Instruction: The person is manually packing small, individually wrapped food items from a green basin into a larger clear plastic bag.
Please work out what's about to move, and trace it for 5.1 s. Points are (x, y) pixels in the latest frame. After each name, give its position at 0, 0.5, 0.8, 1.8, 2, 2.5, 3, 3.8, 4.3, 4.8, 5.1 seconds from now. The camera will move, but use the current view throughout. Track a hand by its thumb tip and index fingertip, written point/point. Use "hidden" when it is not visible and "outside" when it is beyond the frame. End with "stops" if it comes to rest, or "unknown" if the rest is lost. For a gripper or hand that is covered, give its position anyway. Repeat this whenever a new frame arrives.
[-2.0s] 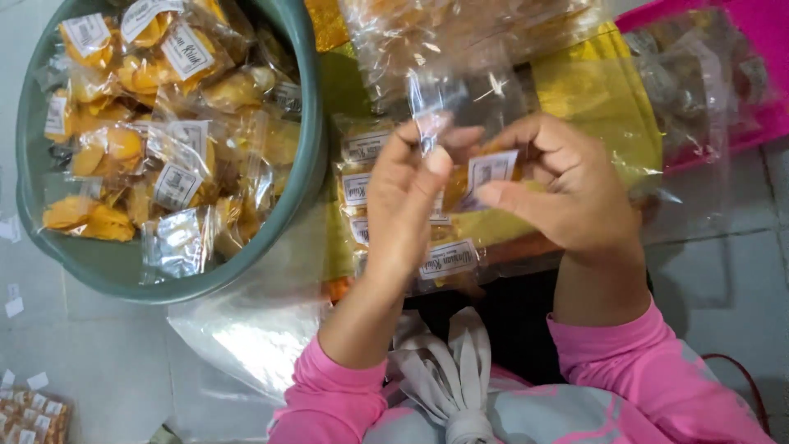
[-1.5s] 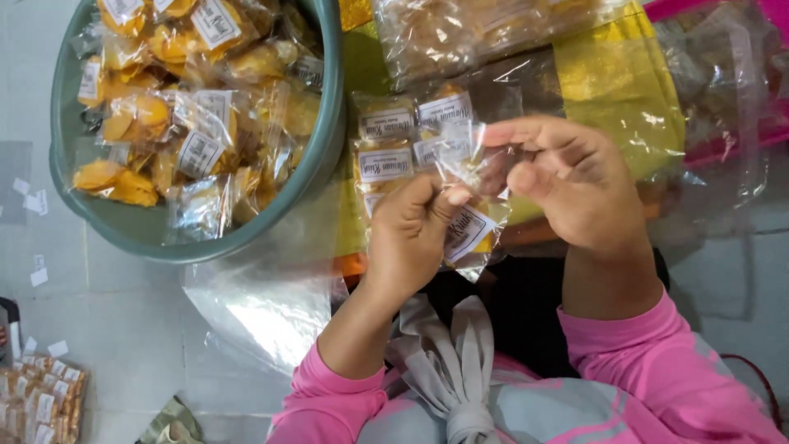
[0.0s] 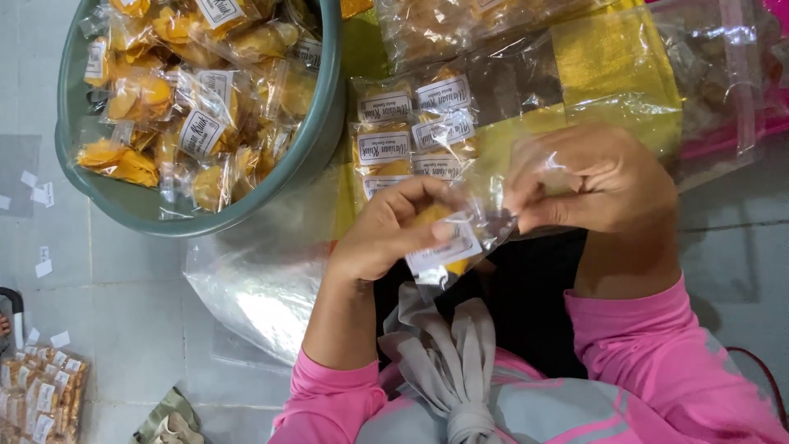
small labeled packet of yellow chips: (446, 239) (410, 168) (415, 173) (430, 176) (452, 179) (452, 175) (446, 150) (448, 180) (490, 213) (577, 147) (618, 116)
large clear plastic bag: (549, 127) (549, 127) (549, 127) (549, 127) (549, 127) (549, 127) (549, 127) (549, 127) (549, 127) (549, 127) (528, 141)
left hand: (446, 232)/(454, 198) (379, 164)/(387, 146) (419, 177)/(404, 134) (411, 188)/(392, 180) (422, 195)/(407, 173) (444, 174)/(433, 165) (442, 188)/(430, 190) (417, 178)/(396, 175) (432, 181)/(457, 155) (555, 250)/(550, 167) (561, 255)/(560, 174)
right hand: (527, 229)/(527, 207) (513, 215)/(487, 179) (516, 213)/(479, 178) (491, 176)/(481, 127) (500, 155)/(491, 147) (486, 167)/(483, 162) (501, 151)/(488, 147) (504, 170)/(505, 144) (536, 192)/(537, 188) unknown

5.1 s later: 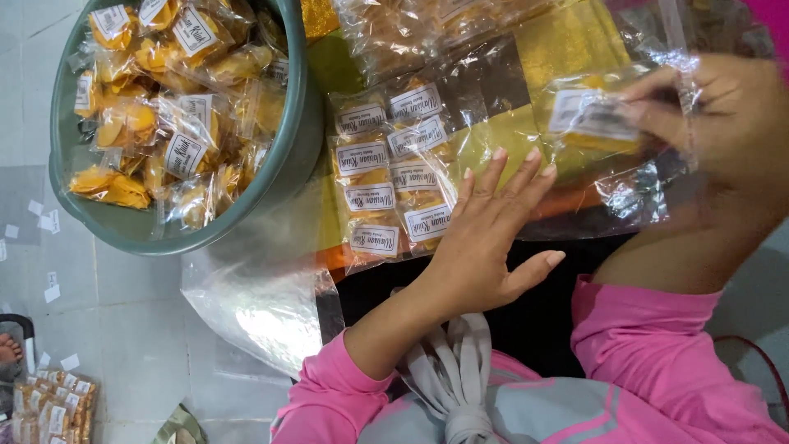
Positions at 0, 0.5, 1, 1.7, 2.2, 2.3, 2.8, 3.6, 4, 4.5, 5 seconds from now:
small labeled packet of yellow chips: (592, 115) (496, 82) (484, 91) (475, 102) stops
small labeled packet of yellow chips: hidden hidden hidden hidden (235, 97) (234, 108) (405, 223) (431, 258) (428, 266) (441, 249) (417, 213)
left hand: (556, 256)/(549, 174) (557, 265)/(559, 184) (557, 267)/(568, 194) (297, 165)/(262, 129) (238, 147)/(203, 111) (239, 172)/(194, 158) (404, 235)/(366, 218) (419, 219)/(407, 213) (428, 216)/(418, 212) (436, 253)/(435, 205) (401, 210)/(381, 152)
right hand: (631, 114)/(635, 93) (549, 104)/(534, 71) (533, 108)/(513, 107) unknown

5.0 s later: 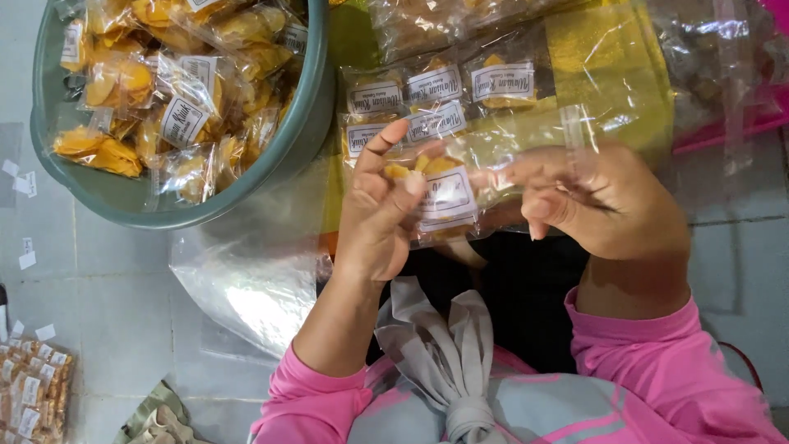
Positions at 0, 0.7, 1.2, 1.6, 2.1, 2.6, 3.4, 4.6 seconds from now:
small labeled packet of yellow chips: (438, 191) (434, 188) (437, 182) (435, 186) (435, 182) (423, 176) (465, 197) (442, 147)
left hand: (421, 186)/(401, 126) (384, 169)/(404, 149) (427, 189)/(410, 133) (426, 186)/(417, 135) (430, 191)/(416, 137) (408, 183)/(395, 137) (448, 199)/(442, 147) (435, 192)/(418, 203)
right hand: (528, 205)/(498, 176) (552, 187)/(503, 178) (566, 183)/(514, 150) (568, 195)/(506, 177) (562, 193)/(506, 173) (592, 137)/(600, 105) (507, 175)/(498, 171) (508, 189)/(501, 190)

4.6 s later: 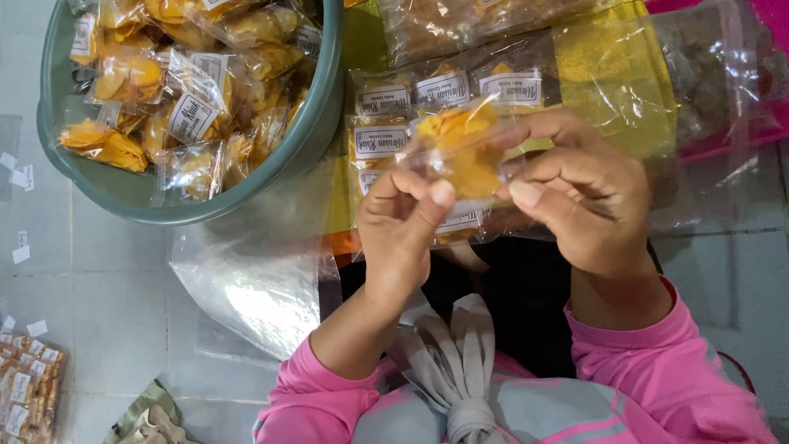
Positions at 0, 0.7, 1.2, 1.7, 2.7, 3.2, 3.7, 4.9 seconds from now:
small labeled packet of yellow chips: (460, 150) (469, 208) (491, 200) (753, 106) (511, 129) (522, 135) stops
large clear plastic bag: (549, 128) (549, 128) (549, 128) (549, 128) (536, 127) (545, 123) (522, 172) (522, 172)
left hand: (447, 195)/(429, 205) (450, 199)/(424, 202) (447, 184)/(479, 184) (474, 187)/(473, 159) (477, 191)/(470, 147) (481, 196)/(471, 147) (353, 154)/(308, 112) (309, 145)/(297, 142)
right hand: (519, 195)/(513, 196) (500, 215)/(485, 210) (513, 202)/(529, 189) (762, 125)/(785, 89) (535, 151)/(530, 143) (592, 98)/(571, 91) (770, 177)/(754, 178) (457, 264)/(455, 144)

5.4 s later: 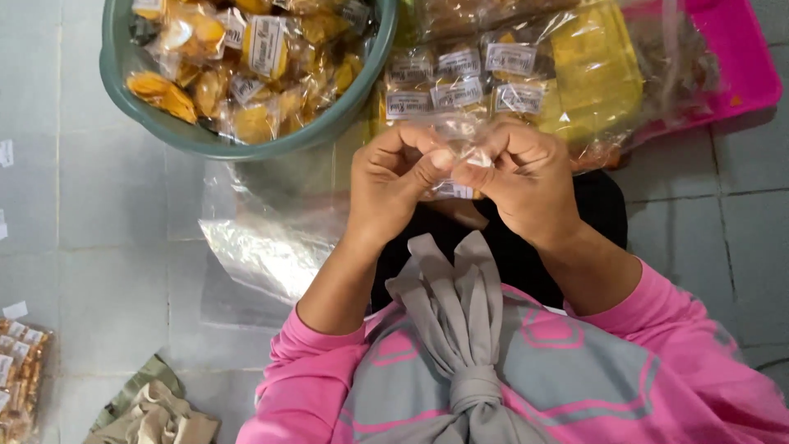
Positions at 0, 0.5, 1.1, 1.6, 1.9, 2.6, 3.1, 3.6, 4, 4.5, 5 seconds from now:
small labeled packet of yellow chips: (456, 170) (458, 172) (459, 255) (458, 227) (446, 199) (426, 211) (433, 217) (434, 198) (464, 205) (458, 177) (451, 197)
left hand: (450, 155)/(438, 148) (439, 152)/(450, 165) (471, 230)/(464, 235) (464, 244)/(457, 220) (436, 213)/(416, 167) (430, 206)/(421, 180) (434, 213)/(424, 191) (418, 200)/(406, 195) (444, 207)/(431, 191) (453, 214)/(446, 209) (434, 206)/(420, 213)
right hand: (456, 169)/(475, 172) (437, 189)/(470, 114) (466, 203)/(476, 204) (504, 194)/(522, 194) (528, 190)/(513, 192) (502, 230)/(477, 201) (514, 218)/(497, 175) (525, 190)/(532, 174) (497, 185)/(494, 184) (494, 200)/(493, 194) (475, 230)/(482, 222)

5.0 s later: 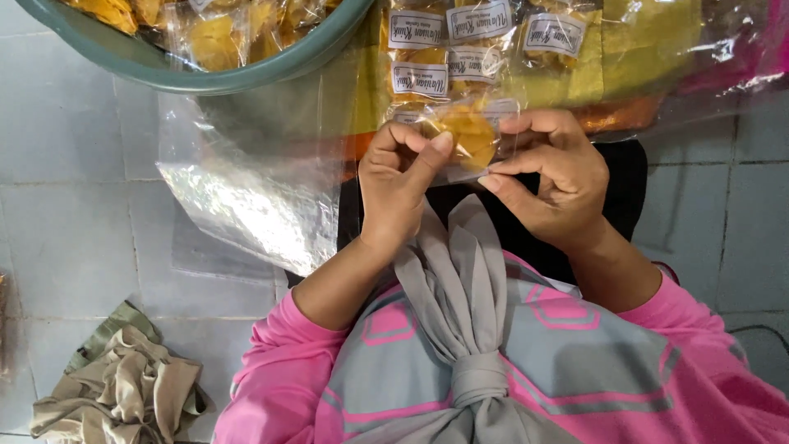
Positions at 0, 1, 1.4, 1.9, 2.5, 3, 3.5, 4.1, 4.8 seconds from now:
small labeled packet of yellow chips: (464, 136) outside hidden hidden hidden (639, 74) (548, 90) stops
large clear plastic bag: (563, 57) (563, 57) (563, 57) (563, 57) (553, 73) (571, 65) (546, 62) stops
left hand: (441, 146)/(423, 154) (451, 158)/(467, 140) (450, 159)/(464, 145) (449, 155)/(461, 138) (581, 145)/(599, 54) (591, 179)/(625, 98) (577, 206)/(612, 137) (533, 156)/(549, 87) (526, 161)/(549, 92)
right hand: (488, 179)/(499, 170) (752, 112)/(749, 121) (744, 70)/(730, 65) unknown

